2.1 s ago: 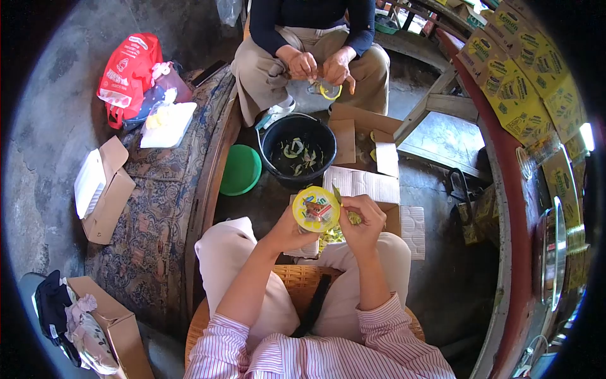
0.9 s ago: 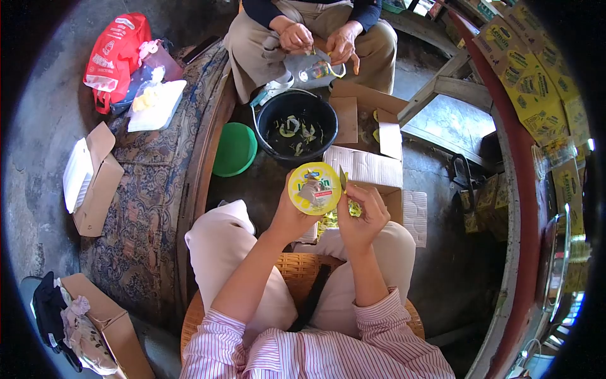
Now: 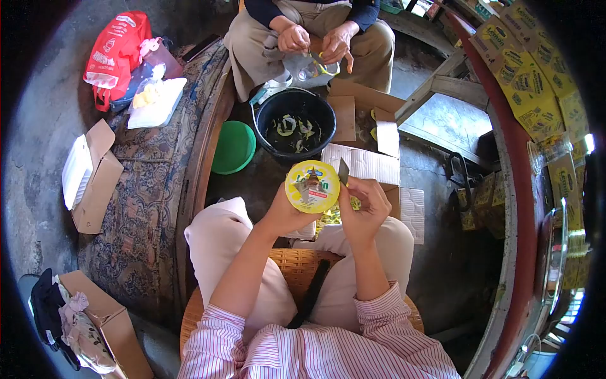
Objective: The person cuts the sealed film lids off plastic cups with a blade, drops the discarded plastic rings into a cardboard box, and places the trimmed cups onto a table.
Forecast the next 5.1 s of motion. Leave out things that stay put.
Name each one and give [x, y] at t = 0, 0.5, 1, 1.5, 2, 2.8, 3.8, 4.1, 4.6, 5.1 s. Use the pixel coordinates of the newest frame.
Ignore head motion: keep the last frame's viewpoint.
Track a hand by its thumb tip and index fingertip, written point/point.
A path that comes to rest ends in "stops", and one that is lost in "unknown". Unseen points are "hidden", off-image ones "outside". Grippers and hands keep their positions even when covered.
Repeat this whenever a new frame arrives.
left hand: [326, 214]/[321, 177] [323, 208]/[317, 173] [324, 216]/[323, 180] [319, 212]/[318, 175] [322, 217]/[323, 187] [320, 212]/[315, 168] [323, 203]/[308, 163] [323, 205]/[311, 165] [324, 212]/[315, 170] [324, 220]/[319, 177]

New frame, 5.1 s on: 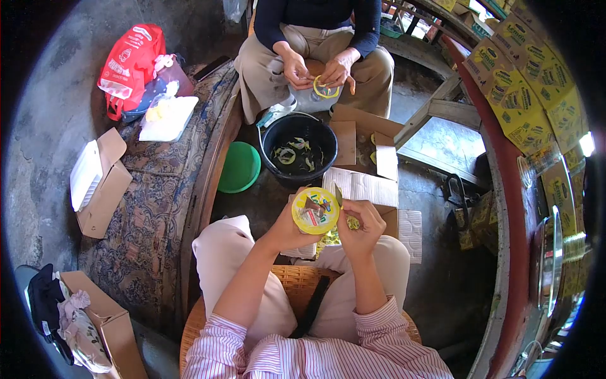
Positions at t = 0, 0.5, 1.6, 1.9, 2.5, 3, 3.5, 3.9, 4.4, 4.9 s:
clear plastic cup with yellow rim: [314, 212] [309, 204] [315, 209] [311, 202] [314, 204] [314, 205] [304, 199] stops
metal cutter blade: [339, 197] [340, 197] [342, 195] [343, 195] [340, 195] [343, 194] [366, 200] [360, 217] [354, 191] [354, 190]
yellow printed film lid: [315, 210] [309, 203] [316, 208] [311, 200] [315, 202] [315, 203] [302, 195] [300, 196] [299, 196] [302, 201]
left hand: [326, 236]/[322, 196] [328, 224]/[319, 187] [328, 232]/[321, 189] [324, 219]/[311, 187] [328, 222]/[318, 186] [326, 226]/[318, 188] [314, 219]/[302, 181] [311, 219]/[297, 181] [307, 221]/[300, 180] [312, 228]/[303, 178]
right hand: [340, 209]/[343, 203] [339, 209]/[344, 203] [341, 208]/[346, 202] [343, 207]/[347, 202] [341, 208]/[345, 203] [341, 206]/[347, 201] [365, 210]/[371, 199] [360, 217]/[373, 196] [353, 201]/[366, 180] [353, 205]/[366, 183]

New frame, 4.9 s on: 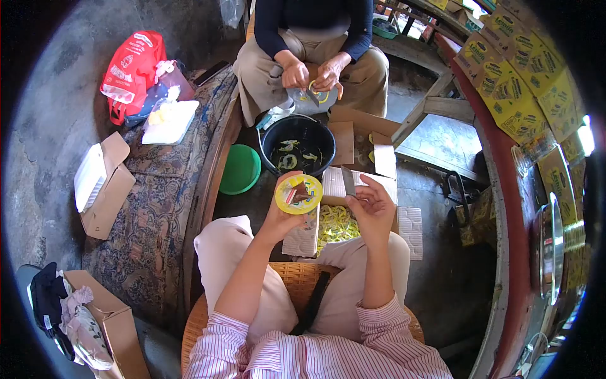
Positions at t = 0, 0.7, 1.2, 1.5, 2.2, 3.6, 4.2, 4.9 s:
clear plastic cup with yellow rim: [298, 196] [300, 209] [293, 201] [293, 202] [301, 204] [304, 202] [309, 217] [299, 203]
metal cutter blade: [348, 183] [310, 201] [297, 191] [301, 187] [313, 179] [330, 181] [333, 191] [330, 181]
yellow printed film lid: [298, 194] [301, 205] [296, 198] [297, 198] [305, 199] [307, 199] [311, 213] [301, 198]
left hand: [308, 220]/[299, 173] [315, 229]/[291, 182] [307, 221]/[284, 179] [305, 222]/[284, 179] [310, 227]/[298, 186] [316, 223]/[299, 183] [313, 245]/[319, 206] [315, 226]/[301, 188]
right hand: [348, 198]/[360, 176] [338, 215]/[327, 206] [325, 211]/[309, 186] [325, 202]/[312, 176] [329, 199]/[319, 179] [331, 201]/[319, 179] [331, 213]/[317, 194] [328, 203]/[316, 182]

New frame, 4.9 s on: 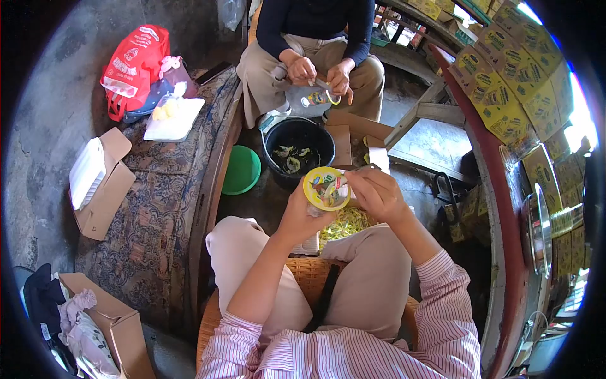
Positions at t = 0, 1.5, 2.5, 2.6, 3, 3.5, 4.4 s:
clear plastic cup with yellow rim: [326, 192] [332, 196] [330, 197] [330, 199] [332, 209] [326, 228] [335, 209]
metal cutter blade: [358, 171] [365, 172] [361, 173] [362, 176] [357, 180] [353, 188] [358, 181]
yellow printed film lid: [328, 189] [335, 192] [332, 193] [334, 194] [337, 199] [342, 217] [340, 201]
left hand: [341, 214]/[328, 179] [331, 220]/[328, 178] [341, 217]/[329, 181] [340, 221]/[332, 184] [340, 233]/[341, 194] [331, 245]/[344, 215] [340, 233]/[339, 194]
right hand: [354, 192]/[348, 171] [359, 190]/[355, 167] [357, 192]/[352, 169] [358, 194]/[353, 172] [357, 199]/[350, 180] [351, 212]/[343, 197] [357, 205]/[352, 196]

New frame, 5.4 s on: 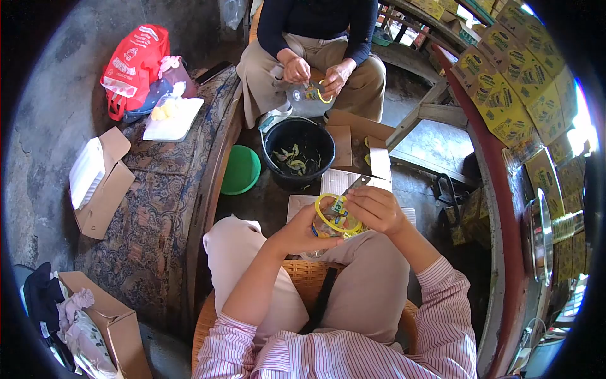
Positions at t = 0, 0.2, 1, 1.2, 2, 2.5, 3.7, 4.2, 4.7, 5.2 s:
clear plastic cup with yellow rim: [334, 218] [334, 218] [336, 216] [334, 217] [340, 224] [335, 219] [328, 213] [325, 213] [326, 211] [327, 205]
metal cutter blade: [355, 188] [357, 187] [361, 186] [358, 187] [356, 192] [376, 183] hidden hidden hidden [367, 188]
yellow printed film lid: [339, 208] [340, 206] [341, 205] [340, 207] [339, 210] [365, 199] hidden hidden hidden hidden
left hand: [342, 245]/[339, 203] [338, 244]/[337, 201] [338, 240]/[338, 198] [338, 247]/[339, 202] [345, 253]/[347, 208] [340, 245]/[343, 204] [333, 233]/[332, 195] [332, 230]/[329, 192] [334, 230]/[328, 189] [331, 231]/[327, 187]
right hand: [352, 213]/[350, 203] [358, 211]/[355, 201] [359, 209]/[356, 199] [357, 211]/[353, 201] [355, 217]/[351, 205] [389, 184]/[389, 183] [376, 204]/[363, 194] [380, 207]/[369, 200] [382, 208]/[369, 199] [385, 192]/[381, 183]

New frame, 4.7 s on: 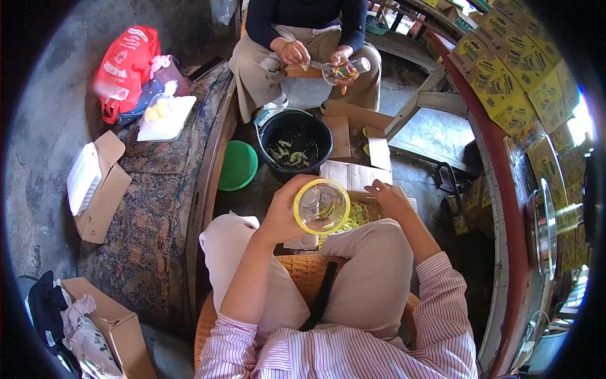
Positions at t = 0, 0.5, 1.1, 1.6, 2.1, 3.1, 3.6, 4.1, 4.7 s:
clear plastic cup with yellow rim: [321, 207] [321, 200] [322, 197] [321, 197] [322, 200] [330, 199] [330, 203] [332, 204] [335, 206]
metal cutter blade: hidden [362, 181] [342, 178] [338, 180] [335, 186] [340, 186] [343, 185] [348, 188] [351, 190]
left hand: [330, 226]/[322, 183] [327, 227]/[321, 181] [323, 223]/[321, 182] [321, 224]/[322, 184] [320, 225]/[324, 190] [339, 226]/[330, 180] [338, 231]/[333, 183] [338, 233]/[333, 185] [339, 233]/[337, 187]
right hand: [382, 200]/[368, 191] [382, 185]/[377, 175] [357, 192]/[351, 181] [351, 194]/[346, 181] [347, 198]/[342, 188] [360, 188]/[353, 168] [358, 185]/[356, 168] [367, 191]/[361, 168] [368, 190]/[363, 167]

